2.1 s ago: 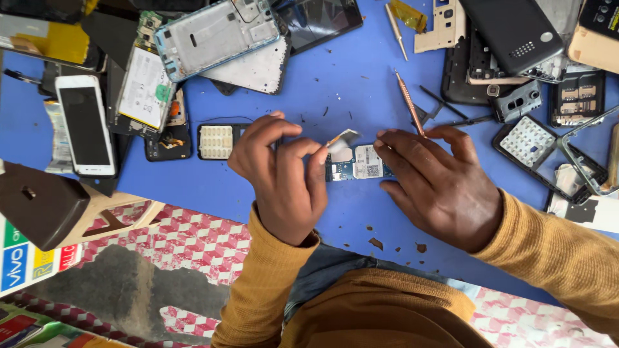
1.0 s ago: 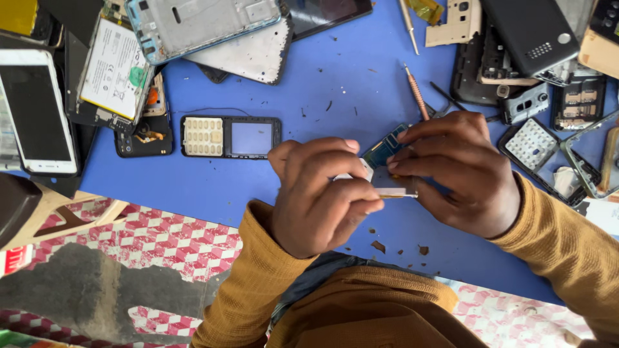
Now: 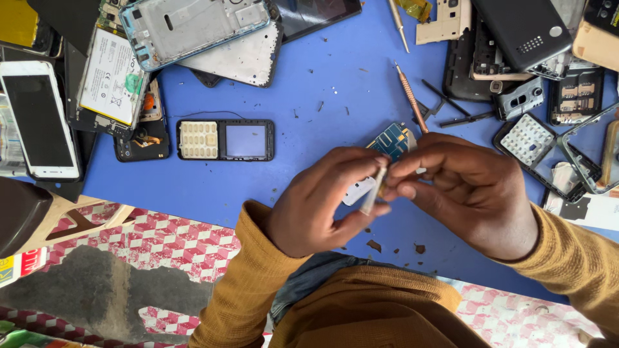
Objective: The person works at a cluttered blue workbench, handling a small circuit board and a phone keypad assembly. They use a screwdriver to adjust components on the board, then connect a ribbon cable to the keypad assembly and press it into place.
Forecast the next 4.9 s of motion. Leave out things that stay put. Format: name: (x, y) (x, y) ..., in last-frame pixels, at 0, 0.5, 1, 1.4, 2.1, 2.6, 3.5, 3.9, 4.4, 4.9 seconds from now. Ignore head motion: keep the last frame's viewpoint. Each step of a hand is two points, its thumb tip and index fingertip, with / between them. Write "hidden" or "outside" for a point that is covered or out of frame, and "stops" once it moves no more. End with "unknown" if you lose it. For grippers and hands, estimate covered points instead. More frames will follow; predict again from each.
small LCD screen with orange ribbon cable: (373, 190) (351, 155) (331, 134) (341, 202) (340, 178) (347, 170) (364, 131) (360, 134) (361, 131) (365, 127)
left hand: (382, 204)/(379, 160) (354, 157)/(352, 136) (328, 141)/(311, 116) (334, 203)/(338, 175) (335, 181)/(333, 153) (348, 172)/(342, 143) (363, 152)/(370, 135) (362, 170)/(369, 137) (355, 166)/(372, 132) (368, 160)/(369, 127)
right hand: (410, 193)/(396, 168) (426, 153)/(432, 139) (394, 183)/(383, 176) (412, 166)/(395, 163) (399, 157)/(387, 130) (416, 149)/(422, 145) (400, 164)/(395, 152) (397, 168)/(390, 156) (394, 164)/(383, 157) (395, 154)/(397, 148)

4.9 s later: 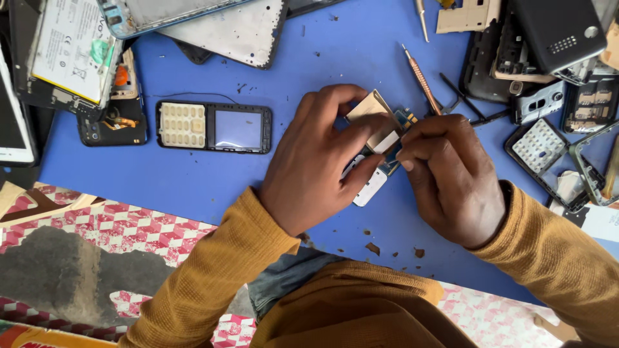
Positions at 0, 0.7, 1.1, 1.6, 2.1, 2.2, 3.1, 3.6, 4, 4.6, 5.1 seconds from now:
small LCD screen with orange ribbon cable: (375, 121) (362, 133) stops
copper precision screwdriver: (423, 83) (423, 83) (423, 83) (420, 71) (419, 58) stops
left hand: (375, 158)/(381, 122) (382, 158)/(368, 130) (381, 181)/(385, 138) (376, 178)/(389, 138) (375, 176)/(387, 142) stops
right hand: (406, 153)/(411, 148) (433, 137)/(433, 133) (430, 134)/(420, 126) (420, 132)/(418, 127) (421, 137)/(413, 127) (422, 139)/(413, 129) (418, 146)/(414, 133) stops

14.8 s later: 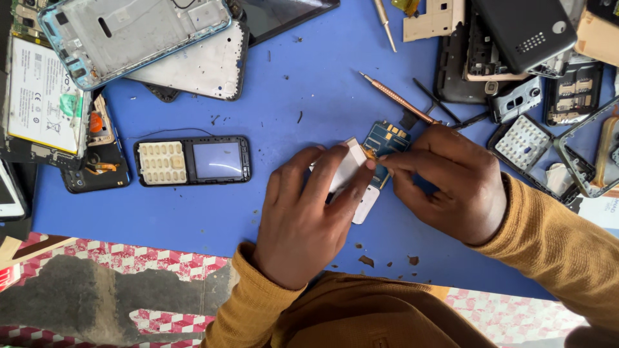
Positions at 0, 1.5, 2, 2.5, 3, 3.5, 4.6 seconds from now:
small LCD screen with orange ribbon cable: (342, 164) hidden (345, 183) stops
blue circuit board with white keypad pad: (376, 172) (386, 187) (382, 191) stops
left hand: (349, 197)/(365, 163) (358, 206)/(373, 178) (356, 200)/(369, 170) (355, 203)/(370, 168) (365, 203)/(367, 169) stops
right hand: (397, 165)/(390, 156) (376, 200)/(380, 176) (384, 175)/(389, 165) (398, 162)/(402, 160) (398, 170)/(393, 162) (394, 176)/(391, 167) (392, 176)/(387, 167)

